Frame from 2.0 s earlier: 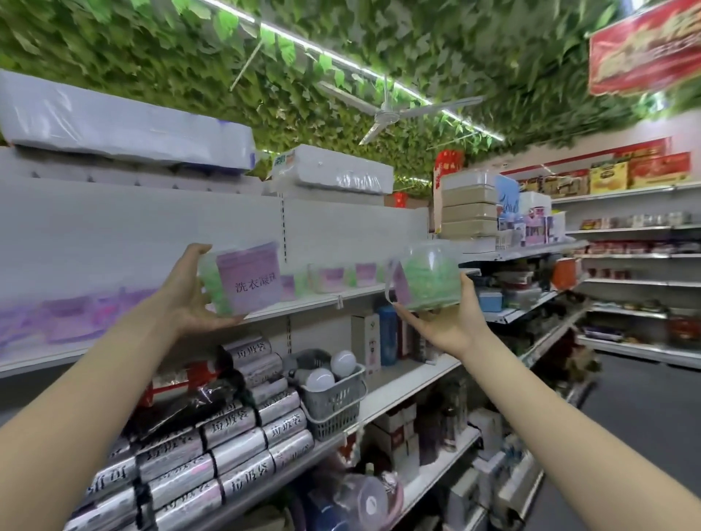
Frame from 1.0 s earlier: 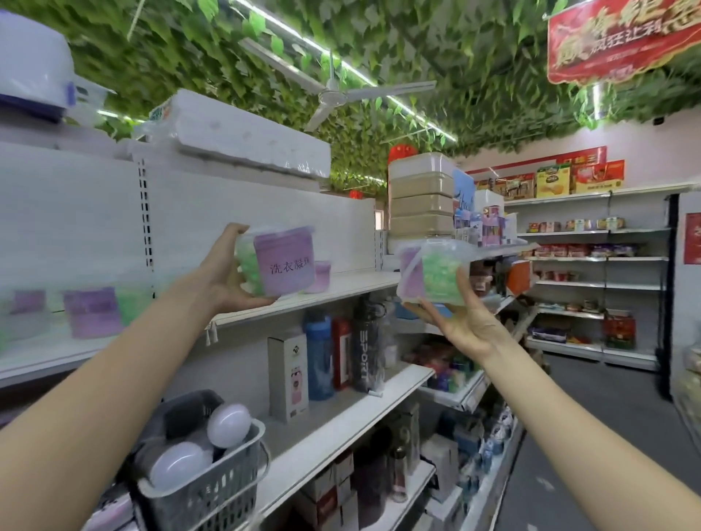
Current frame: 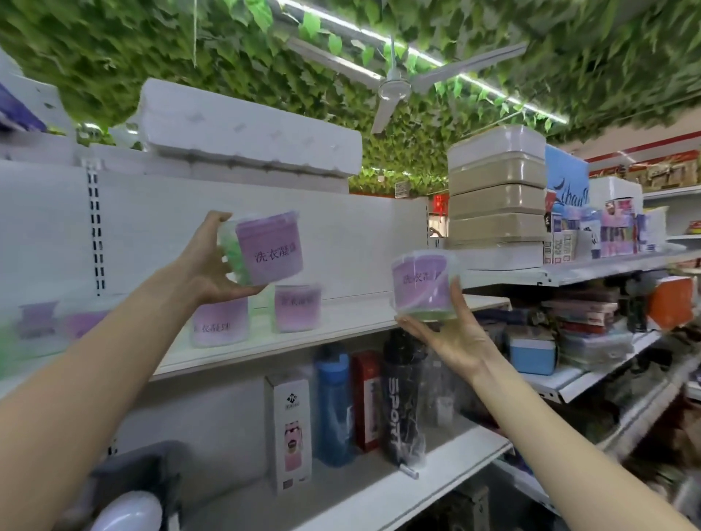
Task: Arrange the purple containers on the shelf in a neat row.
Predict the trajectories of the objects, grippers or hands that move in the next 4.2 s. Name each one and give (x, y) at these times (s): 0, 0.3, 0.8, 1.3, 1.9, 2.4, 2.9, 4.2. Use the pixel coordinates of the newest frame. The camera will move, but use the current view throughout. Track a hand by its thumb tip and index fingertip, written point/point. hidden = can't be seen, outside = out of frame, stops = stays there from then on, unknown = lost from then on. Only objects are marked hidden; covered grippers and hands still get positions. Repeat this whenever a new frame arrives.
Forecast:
purple-label tub of green pods: (425, 285) (406, 274) (367, 266) (354, 292) (351, 293) (351, 293) (351, 293) hidden
purple-label tub of green pods: (262, 250) (254, 246) (258, 234) (280, 234) (306, 239) (338, 256) (372, 249) (371, 294)
left hand: (242, 220)/(254, 237) (235, 219)/(247, 237) (234, 208)/(243, 225) (252, 209)/(259, 228) (276, 211)/(282, 235) (305, 226)/(320, 253) (282, 217)/(297, 246) (319, 296)/(310, 280)
right hand: (449, 280)/(413, 286) (423, 268)/(394, 277) (372, 262)/(361, 275) (355, 294)/(354, 296) (360, 266)/(369, 235) (335, 285)/(346, 223) (369, 281)/(377, 226) (355, 275)/(354, 282)

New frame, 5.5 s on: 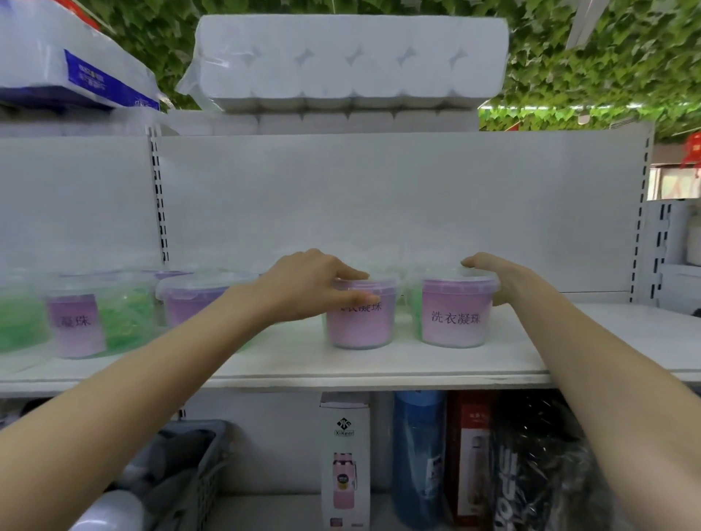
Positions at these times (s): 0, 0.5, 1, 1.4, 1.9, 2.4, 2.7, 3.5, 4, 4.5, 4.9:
purple-label tub of green pods: (360, 312) (346, 313) stops
purple-label tub of green pods: (199, 301) (199, 301) (202, 321) (237, 317) (263, 313) (263, 313) (263, 313) (266, 313) (255, 315) stops
purple-label tub of green pods: (263, 302) (263, 302) (263, 302) (263, 302) (247, 299) (233, 296) (244, 293) hidden hidden hidden hidden
left hand: (377, 294)/(371, 270) (334, 271)/(328, 229) (238, 306)/(239, 265) (259, 302)/(262, 274) (249, 231)/(249, 218) (214, 225)/(230, 266) (228, 227)/(255, 276) (284, 302)/(292, 274) (303, 297)/(294, 245) (101, 281)/(122, 243) (82, 302)/(100, 284)
right hand: (464, 271)/(461, 280) (477, 231)/(491, 250) (317, 278)/(338, 235) (333, 319)/(334, 283) (332, 313)/(336, 281) (325, 300)/(334, 268) (326, 297)/(331, 268) (338, 297)/(338, 270) (335, 302)/(339, 257) (234, 305)/(247, 257) (234, 299)/(242, 273)

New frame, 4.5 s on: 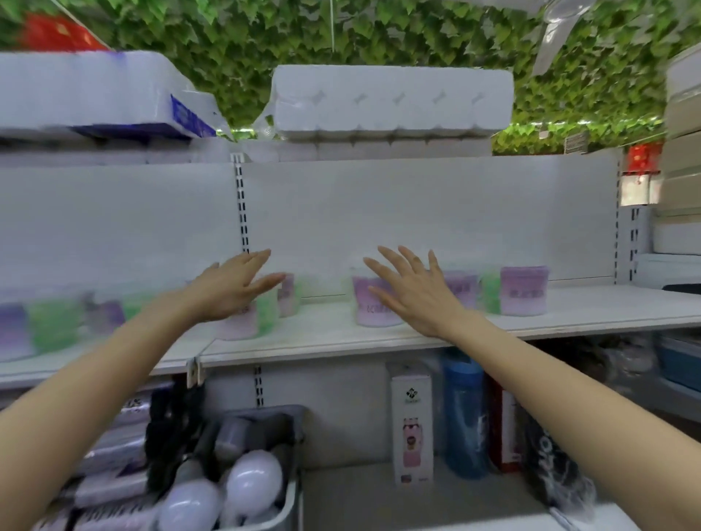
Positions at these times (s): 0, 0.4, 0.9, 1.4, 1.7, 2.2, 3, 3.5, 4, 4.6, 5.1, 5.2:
purple-label tub of green pods: (245, 314) (252, 308) (310, 305) stops
purple-label tub of green pods: (288, 294) (288, 294) (288, 294) (288, 294) (285, 289) (317, 280) hidden hidden hidden hidden hidden hidden
purple-label tub of green pods: (126, 308) (126, 308) (126, 308) (126, 308) (126, 308) (126, 308) (126, 308) (154, 317) (238, 311) (227, 311) stops
left hand: (280, 276)/(267, 249) (246, 295)/(248, 282) (316, 282)/(312, 267) (249, 246)/(248, 264) (264, 242)/(279, 271) (275, 232)/(275, 233) (281, 308)/(294, 263) (160, 303)/(148, 295) (245, 298)/(232, 273) (225, 276)/(230, 270) (187, 252)/(200, 241) (169, 249)/(169, 241)
right hand: (371, 289)/(367, 256) (356, 288)/(352, 270) (356, 293)/(355, 269) (355, 290)/(353, 268) (354, 289)/(353, 268) (357, 293)/(353, 267) (362, 311)/(339, 280) (283, 289)/(292, 275) (285, 296)/(291, 276) (284, 298)/(291, 275) (265, 287)/(273, 253) (211, 284)/(226, 250)

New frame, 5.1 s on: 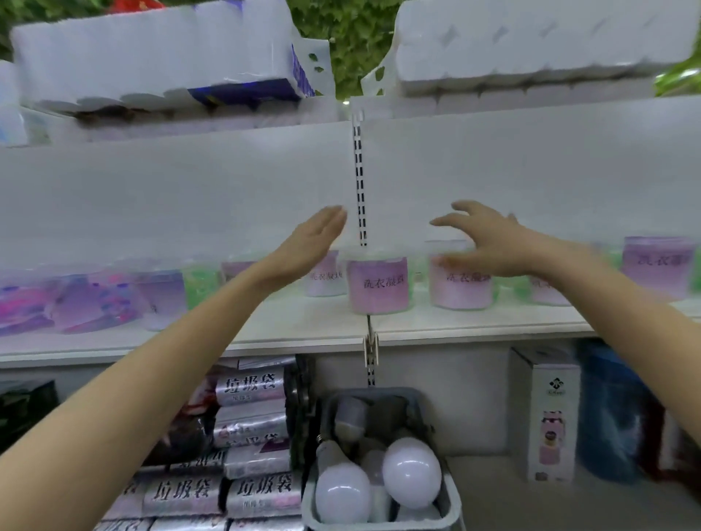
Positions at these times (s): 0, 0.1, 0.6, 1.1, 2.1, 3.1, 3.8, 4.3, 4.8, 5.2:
purple-label tub of green pods: (325, 275) (325, 275) (331, 271) (345, 267) hidden hidden hidden hidden hidden hidden
purple-label tub of green pods: (175, 293) (175, 293) (175, 293) (175, 293) (175, 293) (201, 296) (302, 288) (297, 284) stops
purple-label tub of green pods: (241, 273) (241, 273) (241, 273) (241, 273) (241, 273) (241, 273) (251, 275) (256, 277) (304, 268) (305, 264)
left hand: (346, 215)/(345, 206) (311, 215)/(301, 208) (315, 246)/(309, 252) (341, 254)/(345, 256) (373, 257)/(380, 215) (199, 283)/(204, 261) (313, 266)/(305, 255) (251, 253)/(251, 258) (279, 228)/(299, 261) (275, 257)/(289, 254)
right hand: (430, 256)/(427, 218) (385, 250)/(384, 213) (360, 263)/(354, 243) (361, 265)/(357, 253) (419, 247)/(417, 218) (332, 233)/(343, 252) (364, 236)/(368, 254) (369, 238)/(369, 251) (380, 243)/(364, 241) (357, 236)/(364, 255)

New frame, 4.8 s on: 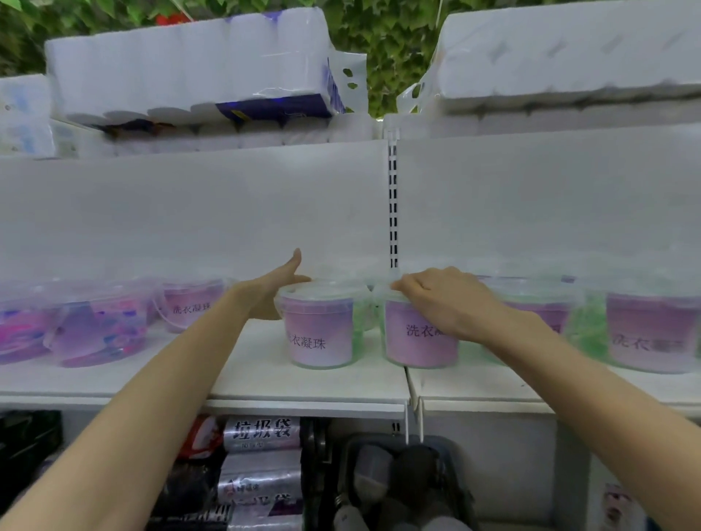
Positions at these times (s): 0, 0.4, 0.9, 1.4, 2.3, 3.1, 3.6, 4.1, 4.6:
purple-label tub of green pods: (329, 298) (330, 294) (332, 289) (338, 288) hidden (273, 303) (273, 303) hidden hidden
tub of purple and pink pods: (192, 304) (192, 304) (192, 304) (192, 304) (192, 304) (192, 304) (188, 312) (257, 311) (224, 308)
tub of purple and pink pods: (99, 325) (99, 325) (99, 325) (99, 325) (99, 325) (99, 325) (64, 329) (124, 331) (187, 331)
left hand: (305, 255)/(323, 290) (302, 295)/(315, 287) (306, 247)/(324, 277) (322, 271)/(323, 277) (220, 303)/(201, 223) (75, 330)/(101, 265) (10, 318)/(102, 296) (117, 302)/(141, 281) (191, 310)/(215, 293)
right hand: (421, 279)/(401, 274) (397, 272)/(401, 292) (392, 335)/(381, 277) (404, 339)/(385, 281) (371, 332)/(353, 272) (156, 304)/(148, 252) (175, 296)/(166, 283) (242, 290)/(252, 280) (279, 253)/(305, 269)

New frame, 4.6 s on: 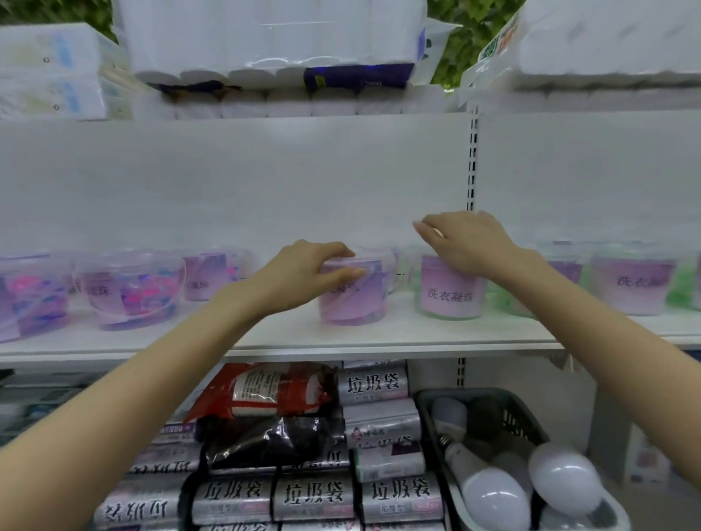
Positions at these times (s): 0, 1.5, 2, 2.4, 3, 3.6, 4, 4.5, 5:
tub of purple and pink pods: (354, 289) (361, 291) (362, 288) (370, 282) stops
tub of purple and pink pods: (134, 289) (198, 296) (282, 290) (270, 290) stops
tub of purple and pink pods: (210, 274) (210, 274) (210, 274) (210, 274) (231, 275) (254, 267) (245, 270) (231, 273) hidden
tub of purple and pink pods: (27, 296) (27, 296) (27, 296) (27, 296) (27, 296) (27, 296) (27, 296) (25, 301) (186, 298)
left hand: (366, 268)/(356, 256) (214, 278)/(217, 266) (303, 271)/(307, 256) (181, 212)/(191, 206) (227, 238)/(234, 252) (250, 214)/(270, 233) (108, 223)/(118, 200) outside/(18, 265) (160, 270)/(166, 255)
right hand: (418, 218)/(427, 235) (317, 245)/(324, 233) (341, 244)/(355, 267) (292, 262)/(289, 220) (266, 298)/(248, 265) (267, 302)/(247, 267) (229, 298)/(207, 261) (97, 272)/(91, 241) (111, 242)/(136, 222)

